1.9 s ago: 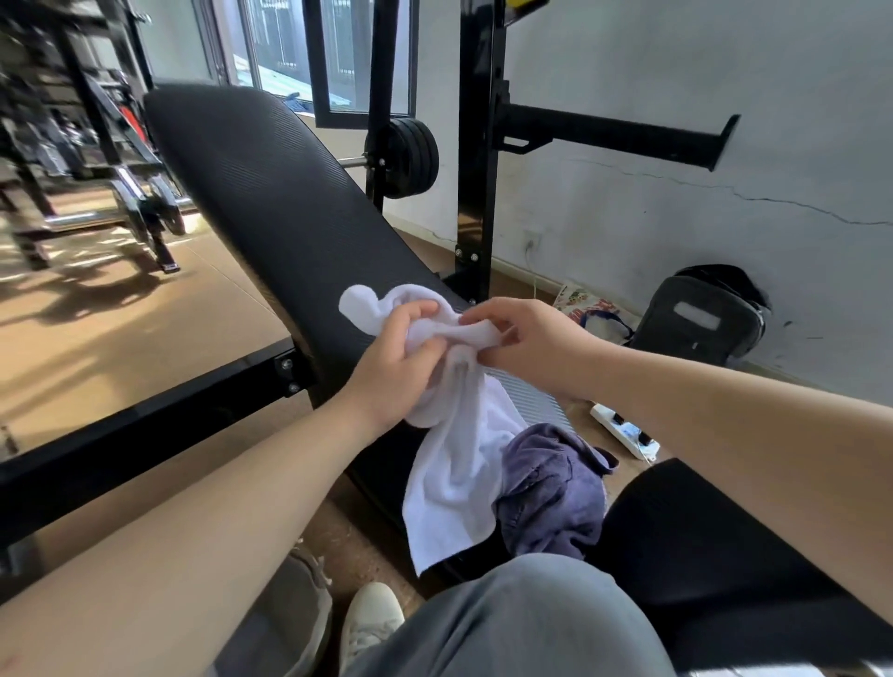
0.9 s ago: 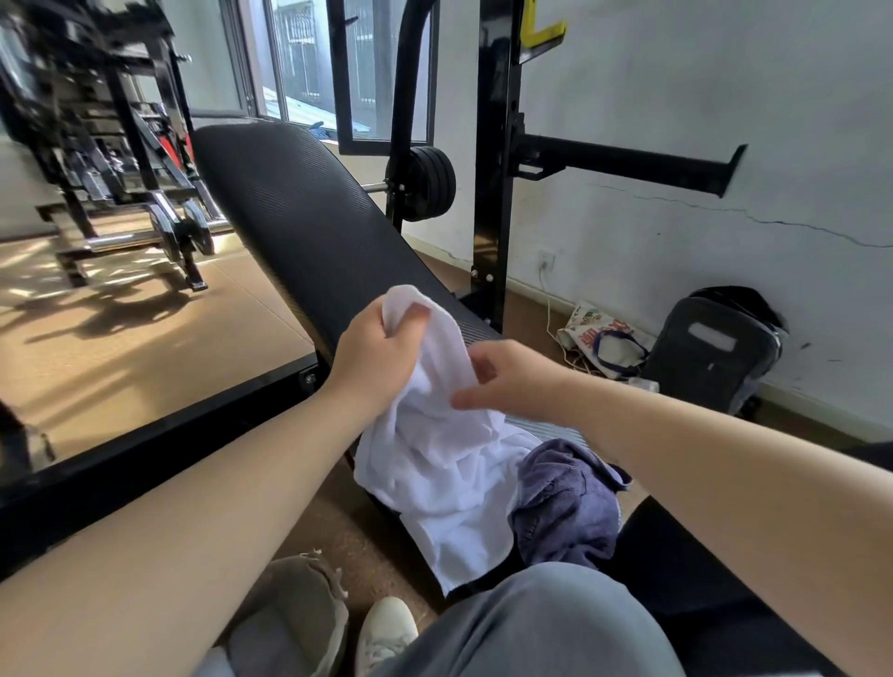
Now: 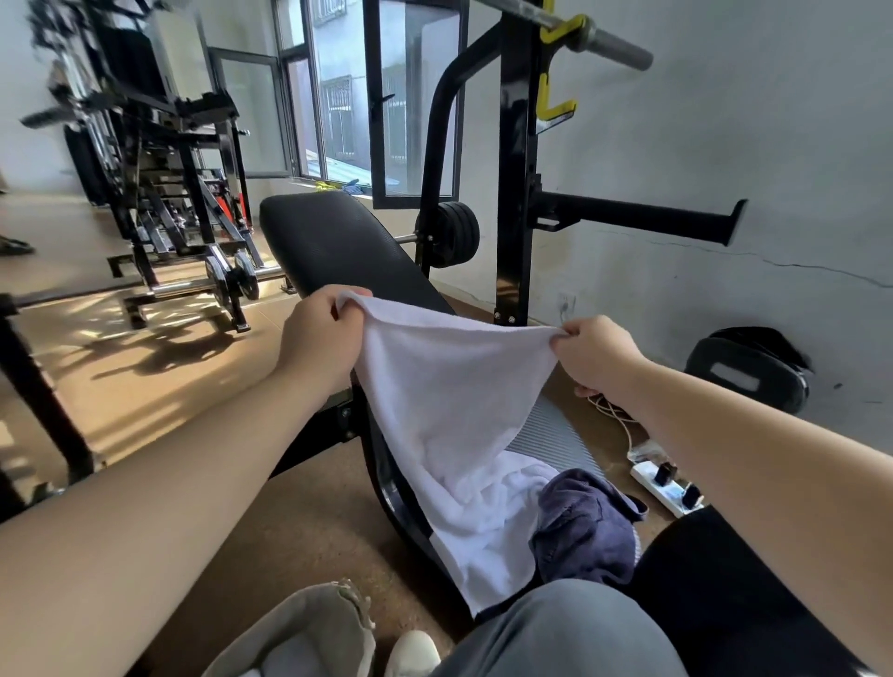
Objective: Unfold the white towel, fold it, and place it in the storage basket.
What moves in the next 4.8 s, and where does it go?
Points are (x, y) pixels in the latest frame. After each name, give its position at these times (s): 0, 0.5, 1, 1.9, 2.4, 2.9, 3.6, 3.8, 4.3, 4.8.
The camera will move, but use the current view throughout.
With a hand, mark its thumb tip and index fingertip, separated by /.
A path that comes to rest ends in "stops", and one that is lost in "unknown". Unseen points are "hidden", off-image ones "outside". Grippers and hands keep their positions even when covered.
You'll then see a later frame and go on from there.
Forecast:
white towel: (460, 440) (476, 385) (539, 321) (449, 305) (403, 314) (391, 313) (382, 325) (385, 325) (409, 348) (409, 348)
left hand: (347, 298)/(372, 288) (312, 253)/(321, 231) (318, 80)/(346, 97) (288, 151)/(311, 178) (279, 221)/(290, 233) (269, 223)/(274, 234) (279, 238)/(261, 224) (276, 239)/(270, 220) (333, 276)/(338, 262) (421, 369)/(435, 368)
right hand: (565, 334)/(553, 351) (588, 205)/(572, 201) (666, 75)/(642, 76) (531, 134)/(516, 134) (436, 201)/(426, 198) (417, 217)/(407, 213) (388, 238)/(388, 242) (395, 240)/(403, 240) (435, 276)/(441, 270) (480, 373)/(476, 354)

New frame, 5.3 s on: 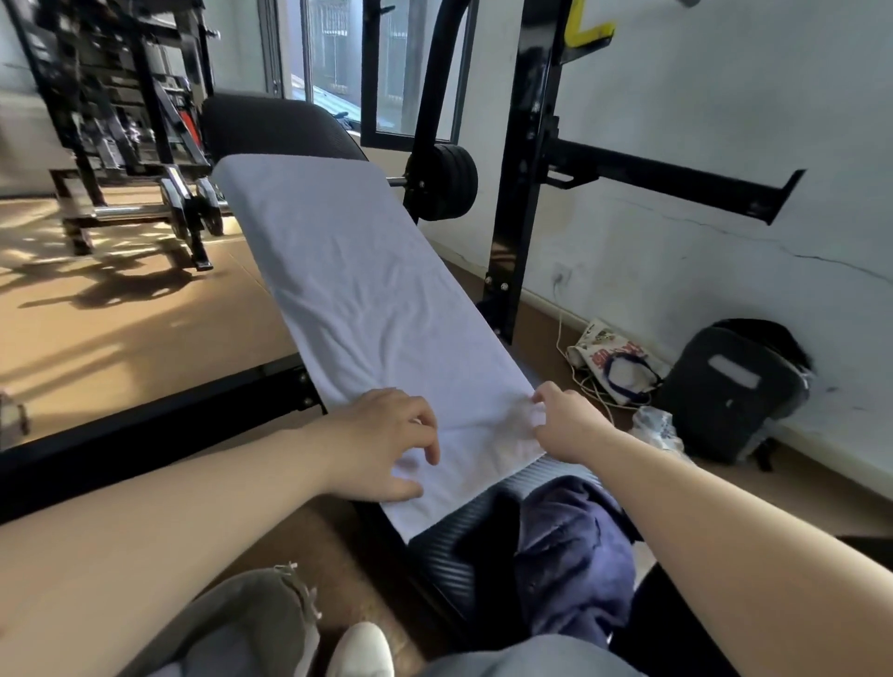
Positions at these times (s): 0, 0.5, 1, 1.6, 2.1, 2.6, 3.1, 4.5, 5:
white towel: (380, 321) (385, 320) (367, 286) (368, 286) (409, 317) (404, 339) (395, 310) (377, 313) (352, 281)
left hand: (427, 485)/(439, 457) (422, 494)/(422, 490) (330, 308)/(328, 330) (346, 301)/(350, 331) (405, 340)/(422, 367) (353, 308)/(358, 339) (270, 213)/(287, 235) (251, 218)/(256, 223) (205, 175)/(211, 167)
right hand: (546, 426)/(536, 398) (571, 406)/(542, 403) (545, 316)/(530, 316) (562, 270)/(553, 266) (613, 307)/(599, 313) (586, 288)/(575, 296) (494, 208)/(485, 214) (419, 212)/(409, 204) (426, 139)/(422, 149)

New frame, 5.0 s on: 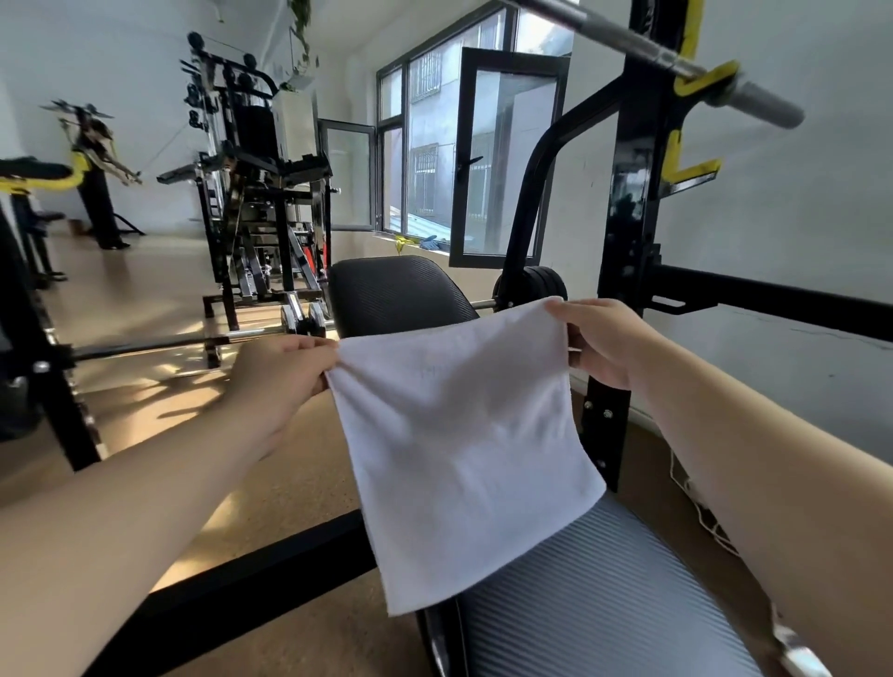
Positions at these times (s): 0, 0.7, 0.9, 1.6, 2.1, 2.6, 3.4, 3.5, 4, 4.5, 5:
white towel: (460, 447) (345, 526) (298, 580) (187, 673) outside outside outside outside outside outside outside
left hand: (333, 357)/(340, 352) (140, 415)/(149, 411) (75, 477)/(86, 471) outside (26, 647)/(27, 632) (54, 636)/(69, 630) (234, 640)/(239, 637) (251, 638)/(255, 631) (282, 675)/(286, 651) (285, 675)/(296, 643) outside/(262, 650)
right hand: (544, 306)/(539, 314) (478, 354)/(474, 349) (433, 386)/(431, 383) (350, 498)/(351, 505) (349, 552)/(347, 550) (339, 566)/(333, 565) (257, 637)/(260, 624) (263, 644)/(260, 633) (287, 659)/(286, 644) outside/(292, 643) outside

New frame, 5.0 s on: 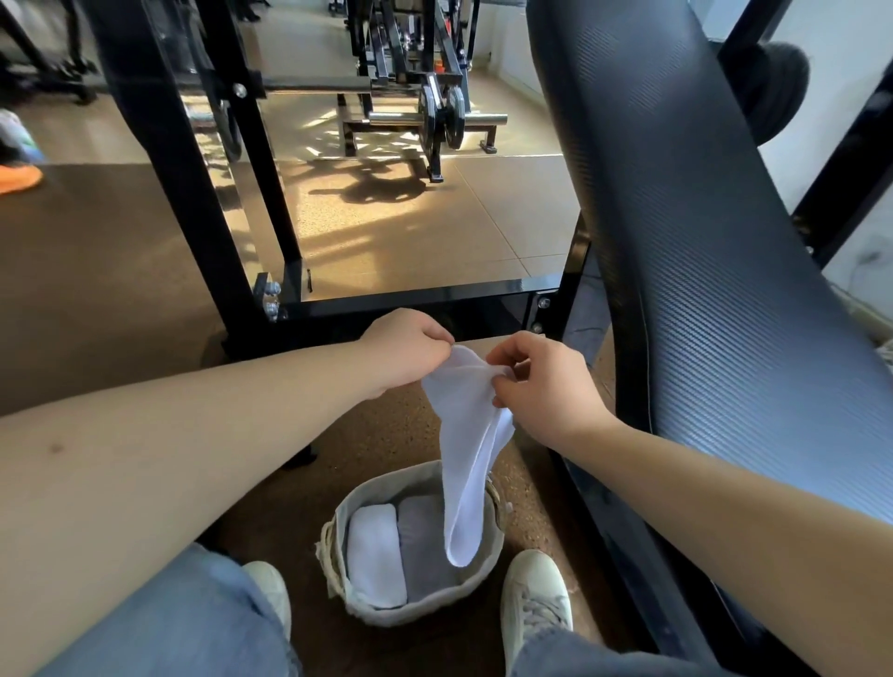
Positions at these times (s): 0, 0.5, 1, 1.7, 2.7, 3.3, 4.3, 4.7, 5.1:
white towel: (469, 444) (478, 436) (451, 422) (462, 415) (465, 402) (458, 406) (460, 395) (451, 386) (458, 392)
left hand: (445, 343)/(458, 334) (418, 374)/(423, 357) (420, 357)/(430, 368) (425, 387)/(419, 353) (422, 373)/(443, 354) (431, 373)/(448, 334) (441, 331)/(437, 345) (412, 319)/(410, 313) (435, 373)/(445, 313)
right hand: (500, 371)/(489, 355) (516, 368)/(504, 349) (526, 376)/(506, 375) (506, 396)/(523, 328) (513, 367)/(495, 363) (502, 386)/(504, 345) (517, 343)/(525, 324) (518, 352)/(525, 346) (493, 396)/(501, 335)

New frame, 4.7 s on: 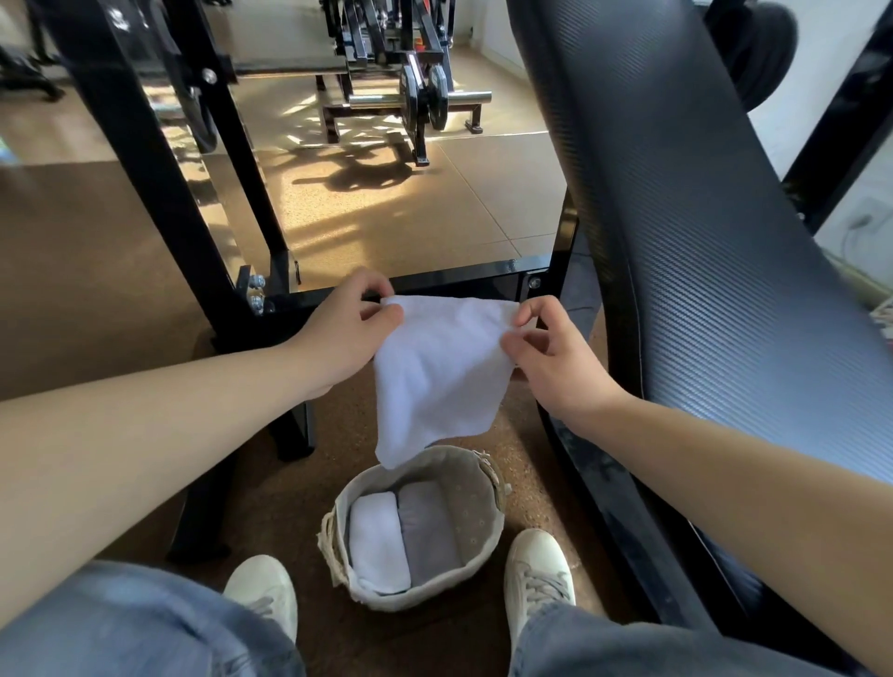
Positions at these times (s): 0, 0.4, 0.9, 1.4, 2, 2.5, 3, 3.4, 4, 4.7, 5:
white towel: (441, 371) (449, 376) (460, 362) (454, 367) (454, 365) (452, 352) (456, 351) (448, 380) (467, 344) (452, 359) (443, 376)
left hand: (399, 305)/(396, 299) (424, 358)/(432, 298) (419, 349)/(430, 301) (409, 342)/(420, 317) (403, 312)/(417, 312) (424, 370)/(425, 301) (413, 346)/(429, 309) (423, 395)/(442, 325) (422, 359)/(429, 302) (458, 361)/(436, 267) (448, 382)/(452, 281)
right hand: (507, 333)/(514, 327) (484, 379)/(490, 317) (498, 360)/(502, 308) (497, 354)/(497, 325) (508, 325)/(517, 290) (499, 363)/(494, 311) (496, 367)/(497, 324) (478, 392)/(475, 338) (500, 367)/(513, 331) (475, 361)/(470, 314) (454, 387)/(451, 308)

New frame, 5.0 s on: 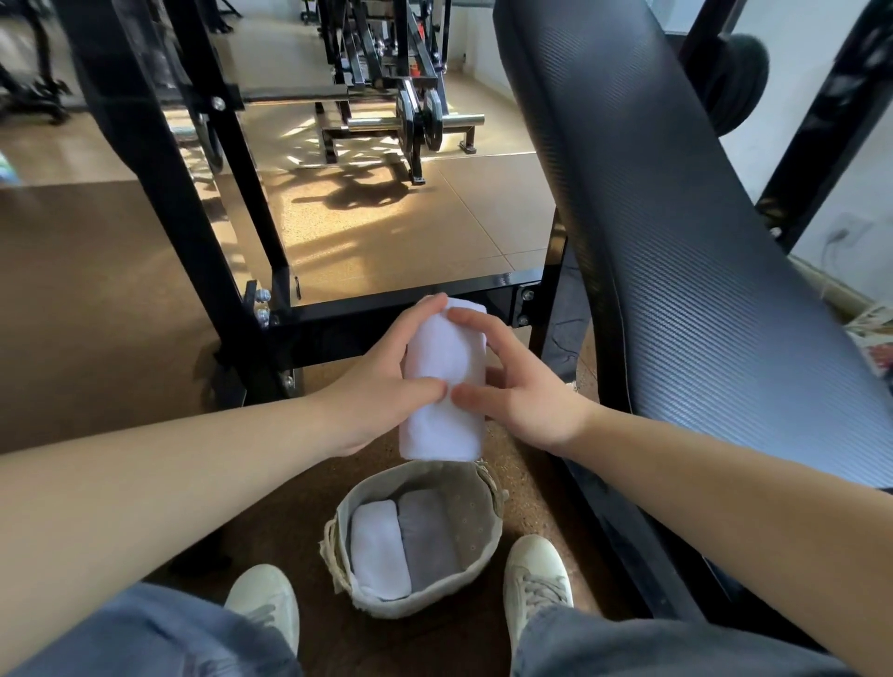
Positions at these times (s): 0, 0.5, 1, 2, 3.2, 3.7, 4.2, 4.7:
white towel: (444, 380) (421, 431) (436, 484) (461, 506) stops
left hand: (448, 385)/(451, 292) (424, 444)/(408, 349) (434, 482)/(401, 420) (428, 574)/(436, 517) (421, 576)/(433, 520) (420, 586)/(430, 525) (422, 577)/(431, 521) (430, 564)/(432, 518)
right hand: (453, 390)/(450, 316) (423, 440)/(422, 368) (444, 488)/(425, 433) (456, 510)/(447, 469) (450, 538)/(446, 485) (433, 528)/(446, 494) (436, 527)/(462, 486) (437, 527)/(460, 492)

